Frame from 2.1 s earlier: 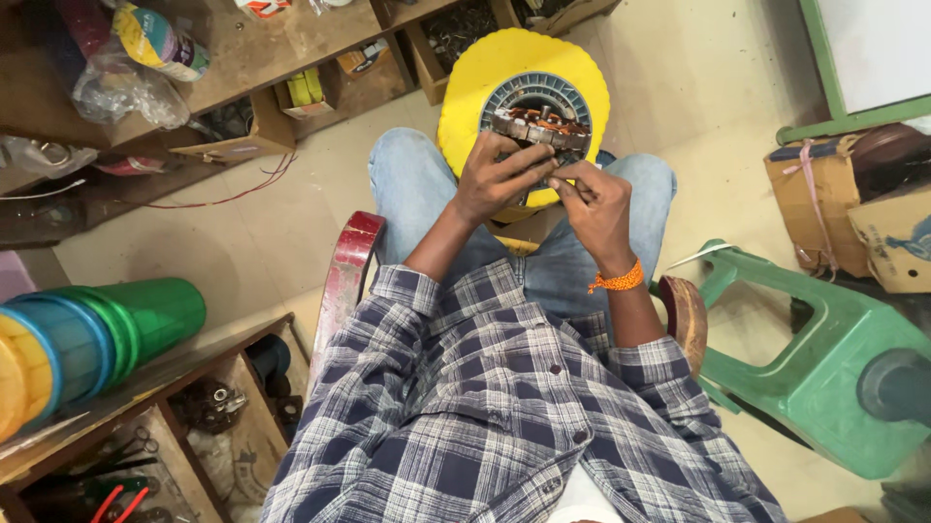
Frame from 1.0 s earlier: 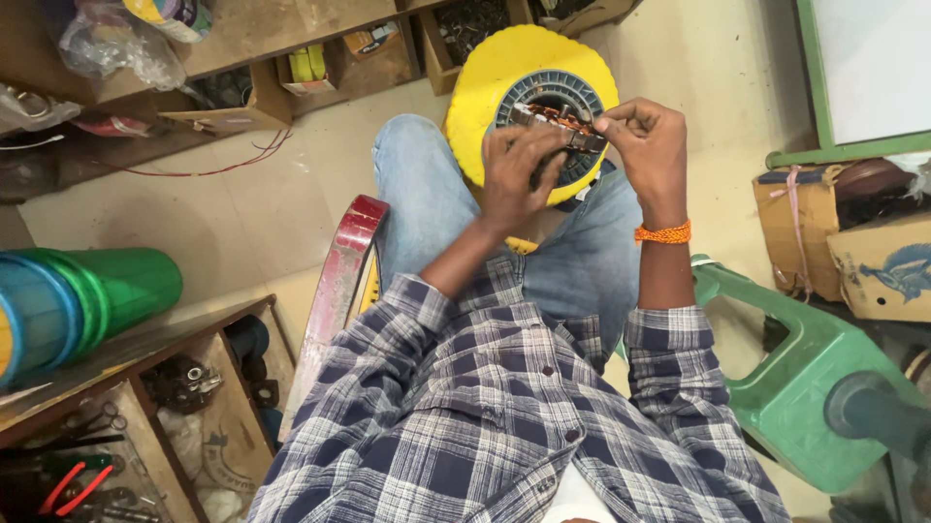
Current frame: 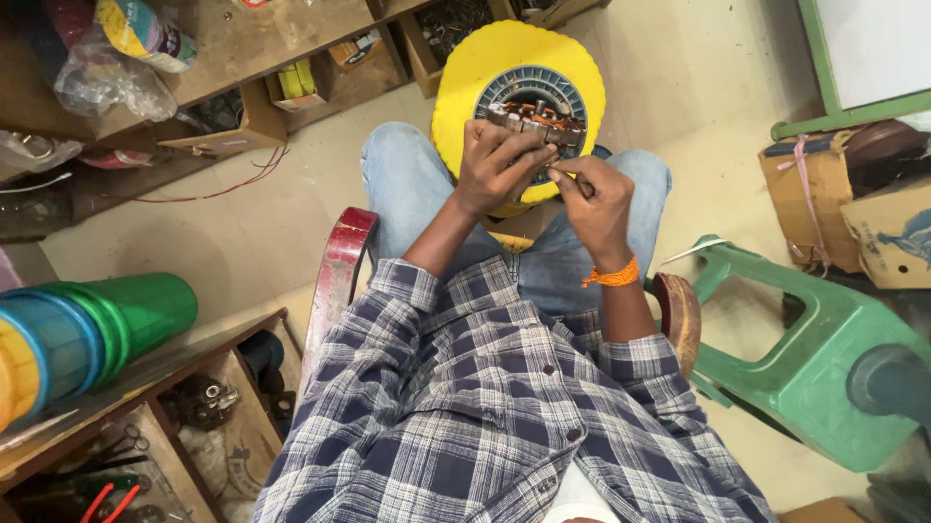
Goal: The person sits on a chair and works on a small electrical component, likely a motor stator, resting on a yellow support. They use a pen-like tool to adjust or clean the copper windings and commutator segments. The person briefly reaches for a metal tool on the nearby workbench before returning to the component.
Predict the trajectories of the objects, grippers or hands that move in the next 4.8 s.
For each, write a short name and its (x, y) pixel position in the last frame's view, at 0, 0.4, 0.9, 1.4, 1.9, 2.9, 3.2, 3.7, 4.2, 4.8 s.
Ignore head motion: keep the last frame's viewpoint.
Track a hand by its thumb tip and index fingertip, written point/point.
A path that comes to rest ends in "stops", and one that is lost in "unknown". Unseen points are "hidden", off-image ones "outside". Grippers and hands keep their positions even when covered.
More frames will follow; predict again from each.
left hand: (544, 163)/(549, 148) (538, 148)/(532, 149) (543, 151)/(531, 136) (544, 151)/(551, 102) (541, 166)/(554, 151) (536, 141)/(532, 140) (560, 152)/(560, 98) (548, 156)/(562, 130) (540, 165)/(552, 151) (547, 155)/(542, 153)
right hand: (556, 172)/(561, 168) (559, 125)/(567, 119) (575, 111)/(579, 109) (566, 155)/(572, 152) (545, 180)/(552, 177) (572, 96)/(578, 98) (588, 132)/(593, 132) (558, 159)/(563, 157) (549, 178)/(554, 175) (589, 181)/(592, 177)

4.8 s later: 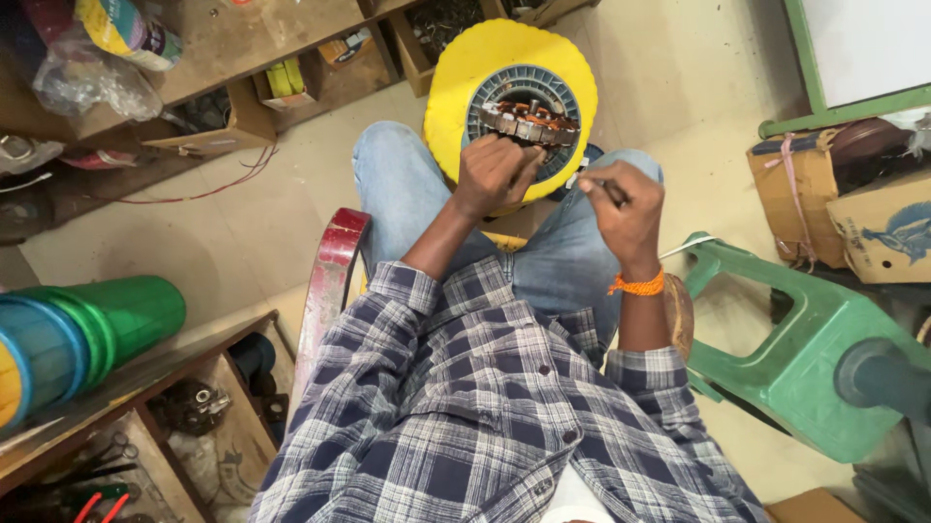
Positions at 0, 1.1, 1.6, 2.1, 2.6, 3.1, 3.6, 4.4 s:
left hand: (539, 156)/(534, 154) (536, 144)/(534, 151) (551, 158)/(551, 107) (530, 170)/(541, 153) (523, 151)/(517, 157) (534, 148)/(530, 155) (548, 153)/(549, 120) (529, 166)/(539, 153)
right hand: (581, 181)/(585, 178) (563, 101)/(566, 100) (569, 154)/(574, 152) (536, 180)/(544, 179) (556, 126)/(564, 123) (554, 103)/(556, 103) (587, 126)/(591, 122) (539, 177)/(547, 172)

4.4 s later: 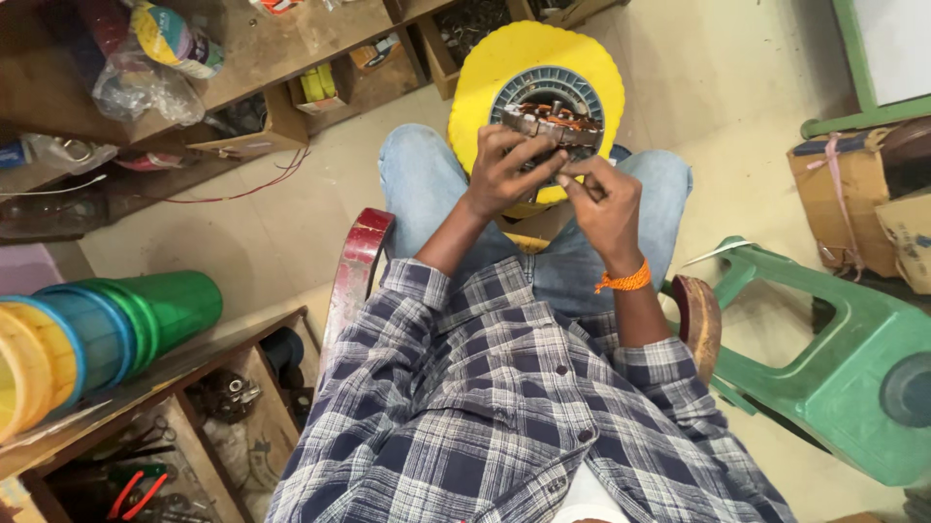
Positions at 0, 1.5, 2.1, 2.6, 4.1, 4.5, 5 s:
left hand: (553, 167)/(563, 154) (561, 150)/(573, 105) (548, 168)/(562, 154) (551, 149)/(542, 155) (559, 157)/(574, 138) (560, 176)/(563, 161) (555, 157)/(547, 156)
right hand: (563, 177)/(571, 173) (598, 153)/(602, 148) (564, 174)/(568, 171) (584, 136)/(590, 131) (567, 159)/(574, 154) (570, 187)/(574, 182) (583, 152)/(588, 145)

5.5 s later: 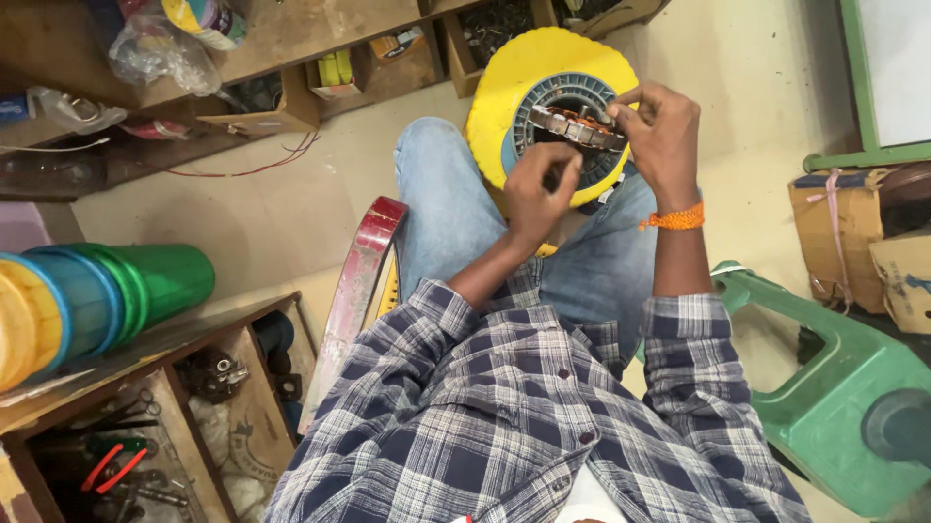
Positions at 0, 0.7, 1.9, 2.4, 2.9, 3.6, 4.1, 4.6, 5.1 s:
left hand: (578, 156)/(570, 149) (589, 166)/(594, 131) (566, 152)/(557, 157) (571, 149)/(567, 151) (566, 152)/(562, 159) (565, 170)/(566, 158) (572, 155)/(570, 157) (576, 147)/(575, 150) (569, 150)/(570, 150)
right hand: (614, 105)/(619, 106) (603, 162)/(610, 157) (609, 116)/(615, 113) (621, 127)/(625, 125) (585, 167)/(592, 163) (618, 170)/(624, 164) (594, 111)/(596, 107) (620, 119)/(622, 117) (598, 164)/(602, 155)

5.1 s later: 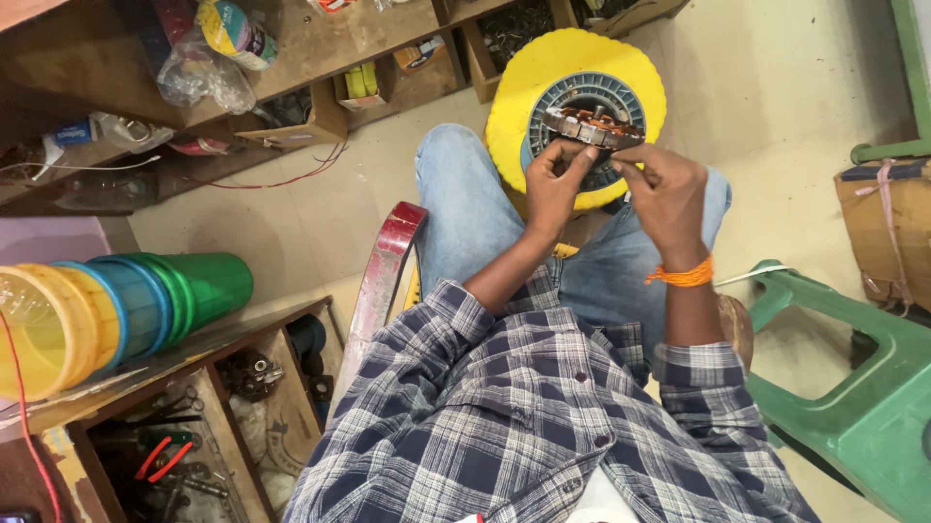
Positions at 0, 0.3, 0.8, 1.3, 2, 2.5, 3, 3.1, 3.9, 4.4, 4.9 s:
left hand: (590, 151)/(591, 151) (596, 177)/(602, 163) (589, 162)/(584, 161) (594, 150)/(592, 155) (595, 159)/(592, 156) (608, 189)/(613, 176) (591, 157)/(590, 156) (593, 151)/(592, 151) (595, 160)/(595, 151) (595, 164)/(587, 160) (600, 146)/(599, 149)
right hand: (619, 164)/(622, 155) (607, 182)/(609, 177) (621, 138)/(628, 134) (633, 116)/(638, 117) (618, 164)/(622, 160) (626, 188)/(633, 185) (607, 109)/(619, 107) (616, 104)/(622, 102) (607, 168)/(613, 168) (645, 180)/(654, 175) (635, 98)/(640, 93)

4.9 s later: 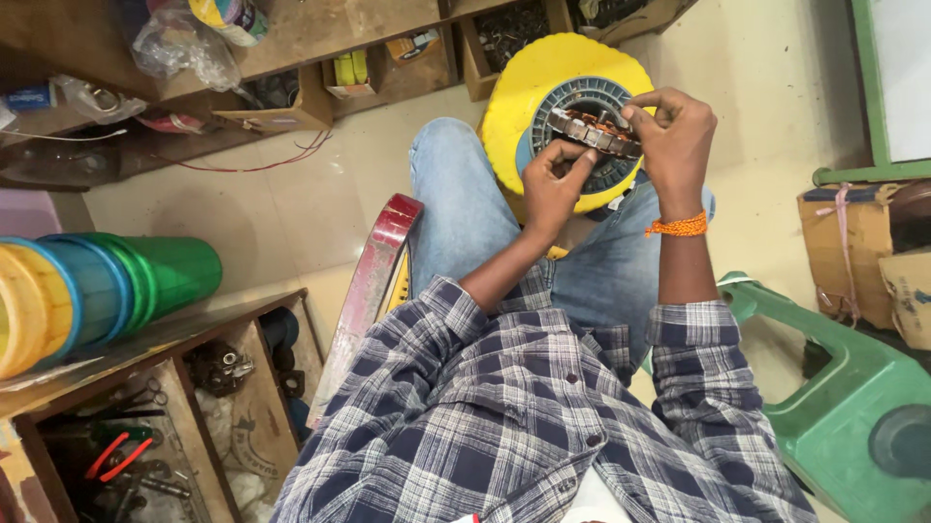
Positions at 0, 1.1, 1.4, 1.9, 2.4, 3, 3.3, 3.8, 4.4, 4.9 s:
left hand: (592, 154)/(591, 157) (589, 185)/(598, 172) (586, 168)/(576, 168) (588, 157)/(584, 163) (591, 156)/(589, 158) (596, 185)/(601, 170) (593, 165)/(587, 161) (592, 157)/(588, 164) (595, 158)/(592, 162) (602, 179)/(598, 168)
right hand: (630, 110)/(634, 106) (595, 201)/(597, 198) (612, 185)/(618, 179) (615, 115)/(621, 114) (629, 154)/(638, 152) (601, 190)/(606, 187) (622, 189)/(624, 181) (622, 107)/(625, 104) (621, 167)/(628, 164) (618, 193)/(624, 190)

